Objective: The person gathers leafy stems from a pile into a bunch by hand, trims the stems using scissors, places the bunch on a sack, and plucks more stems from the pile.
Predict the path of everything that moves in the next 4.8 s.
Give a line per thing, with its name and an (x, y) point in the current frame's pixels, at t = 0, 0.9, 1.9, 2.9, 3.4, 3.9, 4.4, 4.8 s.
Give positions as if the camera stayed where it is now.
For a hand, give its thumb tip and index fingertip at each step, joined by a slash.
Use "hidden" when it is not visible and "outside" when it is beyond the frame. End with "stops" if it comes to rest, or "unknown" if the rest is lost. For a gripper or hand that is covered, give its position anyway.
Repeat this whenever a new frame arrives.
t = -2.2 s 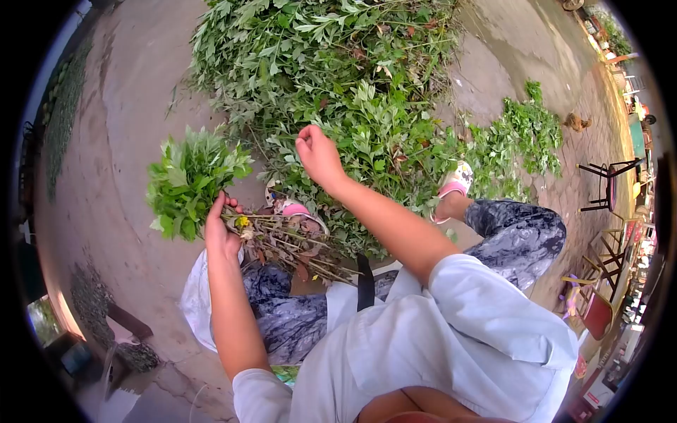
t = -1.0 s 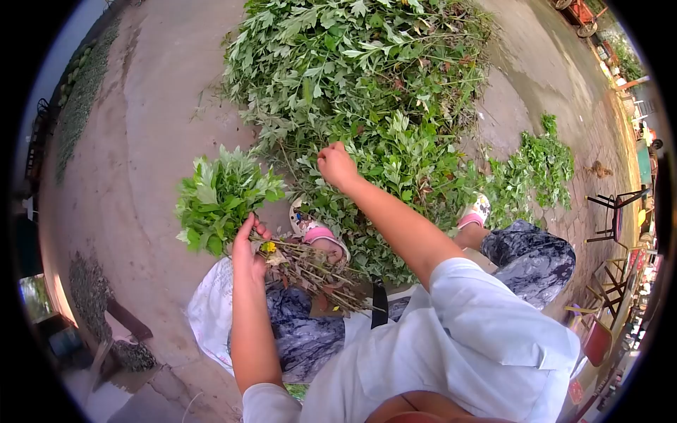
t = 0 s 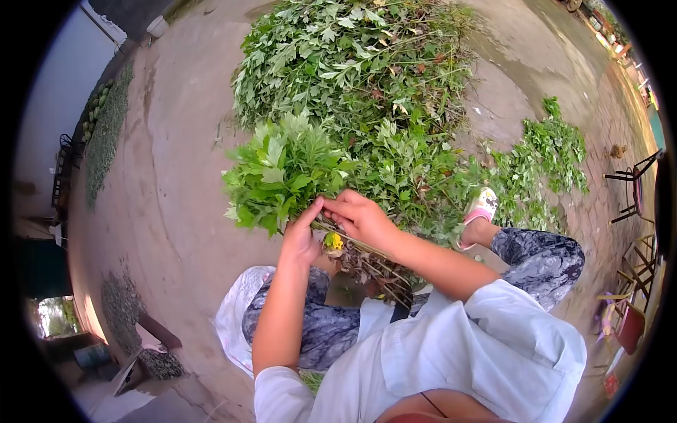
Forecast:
bunch of leafy stems: (301, 199) (323, 183) (321, 193) (294, 201) (300, 196) (293, 192) (277, 215) (266, 226)
left hand: (319, 200)/(322, 200) (341, 196)/(339, 193) (333, 197)/(332, 198) (316, 202)/(315, 202) (307, 197)/(307, 198) (305, 188)/(304, 190) (285, 211)/(285, 214) (272, 217)/(274, 222)
right hand: (337, 217)/(324, 204) (376, 186)/(375, 178) (477, 148)/(476, 140) (328, 140)/(325, 140) (422, 168)/(423, 167) (452, 139)/(450, 136) (202, 403)/(201, 401) (311, 207)/(310, 204)

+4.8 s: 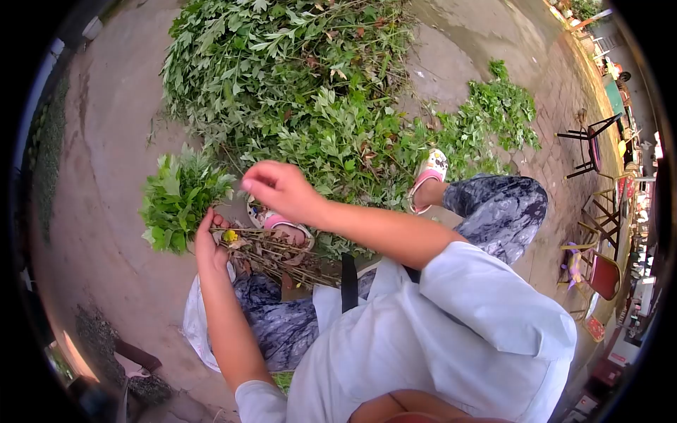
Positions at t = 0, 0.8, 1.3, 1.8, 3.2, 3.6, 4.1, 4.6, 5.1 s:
bunch of leafy stems: (206, 217) (218, 197) (218, 194) (220, 194) (215, 199) (214, 202) (211, 204) (228, 193) (228, 196)
single leafy stem: hidden hidden hidden hidden (355, 130) (360, 154) (347, 153) (263, 180) (250, 202)
left hand: (211, 206)/(214, 211) (225, 193)/(227, 195) (226, 189)/(228, 192) (228, 189)/(230, 192) (226, 191)/(228, 194) (224, 195)/(226, 197) (225, 197)/(226, 198) (257, 203)/(254, 200) (250, 202)/(249, 203)
right hand: (248, 186)/(247, 183) (360, 148)/(364, 150) (361, 151)/(357, 151) (357, 129)/(367, 121) (364, 159)/(363, 159) (371, 194)/(362, 187) (362, 191)/(357, 193) (302, 206)/(306, 204) (295, 227)/(287, 224)

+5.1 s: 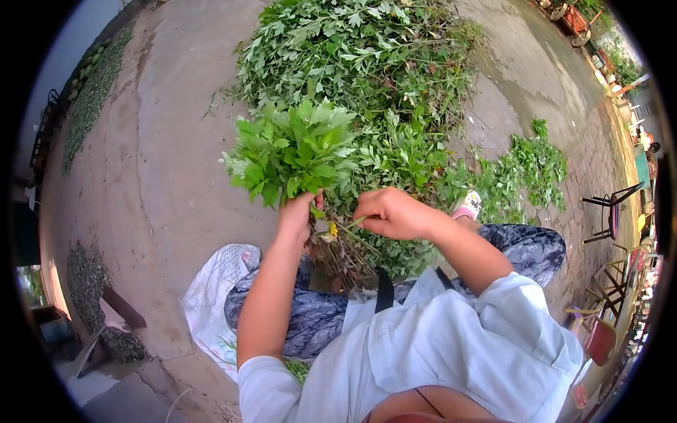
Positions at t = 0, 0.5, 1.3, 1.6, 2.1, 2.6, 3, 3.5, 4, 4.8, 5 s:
bunch of leafy stems: (301, 178) (287, 171) (300, 175) (308, 166) (319, 155) (312, 160) (308, 158) (344, 146) (382, 148) (375, 140) (369, 139)
single leafy stem: hidden hidden hidden hidden (418, 146) (406, 147) (393, 156) (383, 141) (404, 157) hidden hidden
left hand: (322, 188)/(319, 189) (304, 178)/(305, 182) (313, 179)/(314, 181) (321, 169)/(321, 167) (330, 159)/(329, 160) (323, 161)/(322, 162) (320, 163)/(320, 163) (353, 156)/(361, 156) (395, 160)/(397, 167) (386, 149)/(387, 160) (377, 148)/(380, 160)
right hand: (366, 218)/(359, 214) (214, 320)/(192, 296) (400, 167)/(396, 165) (451, 168)/(448, 168) (423, 169)/(425, 171) (405, 171)/(410, 169) (389, 186)/(393, 181) (395, 160)/(391, 160) (397, 186)/(397, 180) (423, 195)/(427, 159) (440, 185)/(439, 155)

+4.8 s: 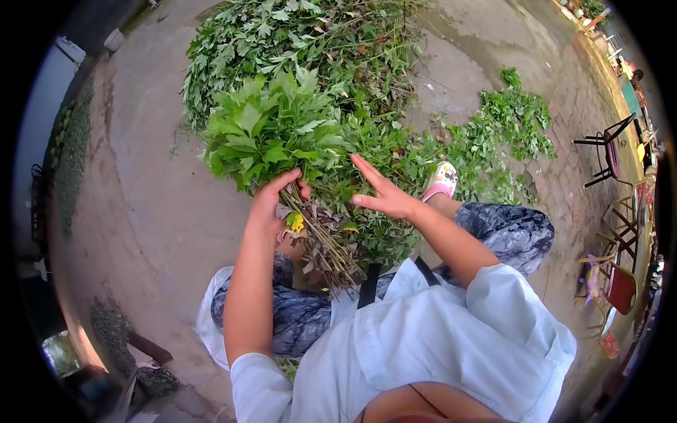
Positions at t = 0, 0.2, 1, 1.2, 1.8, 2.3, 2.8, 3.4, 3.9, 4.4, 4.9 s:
bunch of leafy stems: (280, 164) (277, 163) (278, 162) (266, 165) (278, 164) (200, 162) (231, 145) (266, 148) (257, 167) (264, 156) (286, 141)
single leafy stem: hidden hidden hidden hidden hidden hidden (384, 202) (316, 147) (305, 164) (312, 164) hidden
left hand: (294, 170)/(300, 179) (288, 169)/(295, 179) (287, 169)/(297, 176) (281, 164)/(290, 161) (286, 161)/(293, 162) (189, 155)/(193, 164) (231, 139)/(233, 146) (277, 158)/(286, 153) (267, 181)/(275, 183) (264, 164)/(280, 167) (305, 152)/(306, 147)
right hand: (355, 199)/(356, 158) (370, 186)/(364, 152) (338, 183)/(332, 171) (347, 157)/(341, 149) (311, 172)/(302, 173) (414, 221)/(414, 223) (398, 224)/(398, 224) (327, 174)/(325, 173) (314, 195)/(316, 188) (332, 188)/(328, 180) (313, 167)/(313, 162)

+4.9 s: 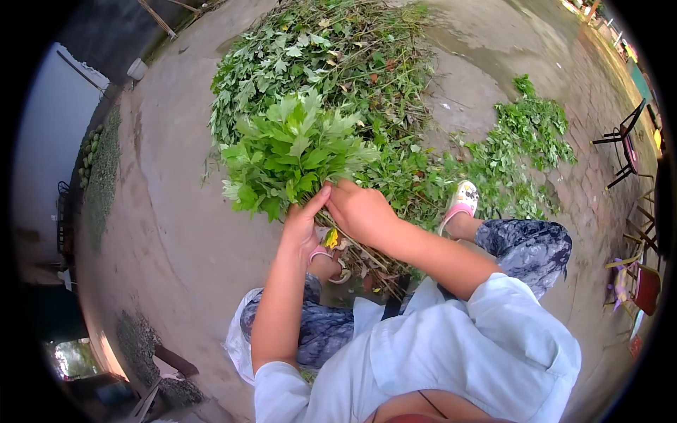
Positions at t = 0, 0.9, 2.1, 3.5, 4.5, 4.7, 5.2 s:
bunch of leafy stems: (305, 180) (554, 134) (530, 121) (607, 162) (595, 151) (578, 133) (430, 62)
dark metal scissors: hidden (565, 228) (519, 216) (573, 204) (583, 185) (582, 172) (494, 253)
left hand: (323, 188)/(324, 183) (513, 169)/(505, 155) (518, 130)/(513, 132) (594, 175)/(589, 176) (583, 166)/(577, 165) (570, 139)/(568, 133) (420, 71)/(429, 65)
right hand: (329, 203)/(330, 198) (534, 138)/(517, 131) (527, 212)/(520, 203) (583, 192)/(574, 186) (587, 176)/(583, 170) (585, 164)/(582, 167) (498, 252)/(504, 251)

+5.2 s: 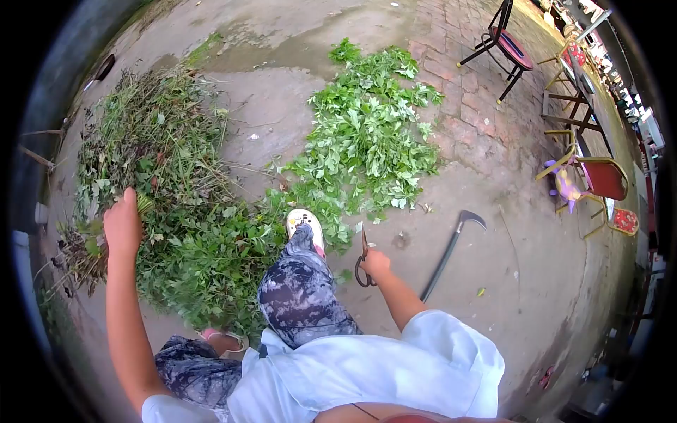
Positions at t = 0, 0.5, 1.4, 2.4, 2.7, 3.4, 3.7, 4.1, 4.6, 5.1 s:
bunch of leafy stems: (106, 233) outside outside hidden hidden hidden hidden hidden hidden hidden
long pale leafy stem: hidden hidden hidden hidden (227, 245) (233, 237) (211, 257) (206, 262) (222, 252) (233, 247)
left hand: (127, 212)/(128, 201) (163, 404)/(159, 402) (250, 403)/(251, 405) (221, 304)/(220, 303) (230, 293)/(229, 286) (206, 295)/(207, 293) (206, 299)/(207, 295) (203, 301)/(203, 299) (223, 292)/(224, 289) (251, 300)/(246, 296)
right hand: (360, 262)/(369, 255) (351, 260)/(357, 249) (304, 157)/(312, 153) (242, 286)/(245, 284) (235, 274)/(241, 260) (250, 261)/(253, 248) (217, 292)/(218, 283) (211, 286)/(211, 288) (249, 252)/(250, 251) (253, 289)/(253, 290)

